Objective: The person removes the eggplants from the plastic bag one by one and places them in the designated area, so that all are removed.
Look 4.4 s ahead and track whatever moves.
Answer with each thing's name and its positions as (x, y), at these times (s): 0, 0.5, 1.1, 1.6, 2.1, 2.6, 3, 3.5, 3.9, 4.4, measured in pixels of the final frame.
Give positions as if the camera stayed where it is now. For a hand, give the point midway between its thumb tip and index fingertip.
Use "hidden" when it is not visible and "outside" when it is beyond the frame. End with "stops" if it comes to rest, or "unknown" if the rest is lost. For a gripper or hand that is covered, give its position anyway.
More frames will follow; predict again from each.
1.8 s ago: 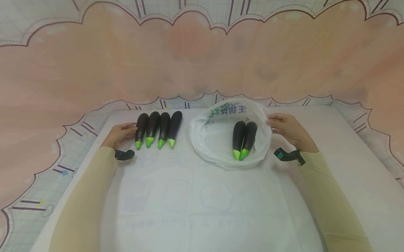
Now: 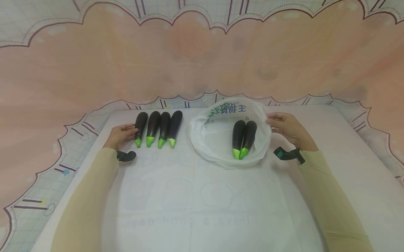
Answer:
dark purple eggplant with green stem: (175, 128) (175, 128) (184, 130) stops
left hand: (132, 127) (135, 127) (134, 126) (129, 125) (127, 121) (138, 118) (153, 119) (176, 120) (191, 121) (204, 122)

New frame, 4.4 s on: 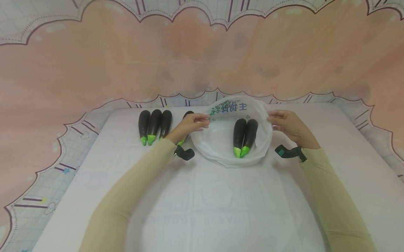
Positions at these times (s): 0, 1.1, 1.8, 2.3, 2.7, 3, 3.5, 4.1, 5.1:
left hand: (205, 120) (225, 130) (231, 131) (233, 132) (233, 132) (234, 132) stops

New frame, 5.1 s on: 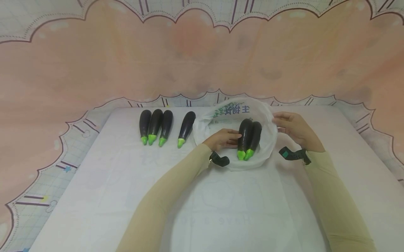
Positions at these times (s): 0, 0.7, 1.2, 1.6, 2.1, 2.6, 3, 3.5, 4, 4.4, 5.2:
dark purple eggplant with green stem: (244, 139) (239, 133) (234, 128) (227, 124) (206, 125) (184, 131) (173, 142) (169, 152) (169, 155) stops
left hand: (236, 135) (230, 129) (227, 124) (218, 120) (198, 120) (175, 127) (164, 136) (160, 145) (161, 149) stops

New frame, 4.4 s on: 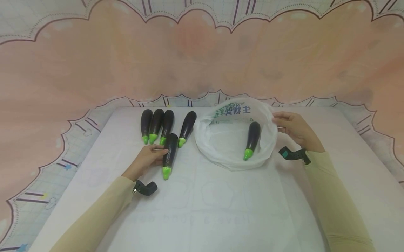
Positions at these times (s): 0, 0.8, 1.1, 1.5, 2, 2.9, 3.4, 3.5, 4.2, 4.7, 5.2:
left hand: (162, 149) (161, 150) (160, 150) (157, 149) (155, 137) (180, 125) (197, 121) (201, 121) (220, 122) (231, 123) (238, 124)

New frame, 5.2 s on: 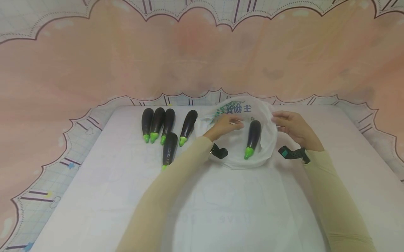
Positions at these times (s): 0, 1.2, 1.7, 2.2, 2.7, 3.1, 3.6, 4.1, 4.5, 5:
dark purple eggplant with green stem: (253, 139) (253, 138) (253, 139) (253, 138) (250, 139) (250, 140) (248, 139) (242, 135) (239, 133) (232, 129)
left hand: (239, 123) (246, 133) (246, 135) (246, 137) (243, 135) (243, 138) (242, 139) (237, 135) (233, 133) (225, 129)

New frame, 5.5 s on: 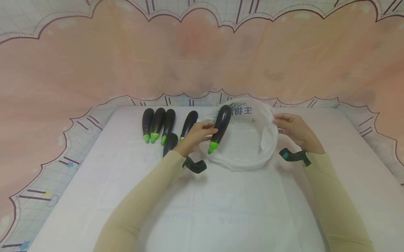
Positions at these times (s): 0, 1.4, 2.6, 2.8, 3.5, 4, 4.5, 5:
dark purple eggplant with green stem: (220, 128) (167, 131) (154, 151) (154, 152) (153, 154) (152, 157) stops
left hand: (213, 128) (159, 131) (147, 150) (147, 151) (146, 152) (145, 154) stops

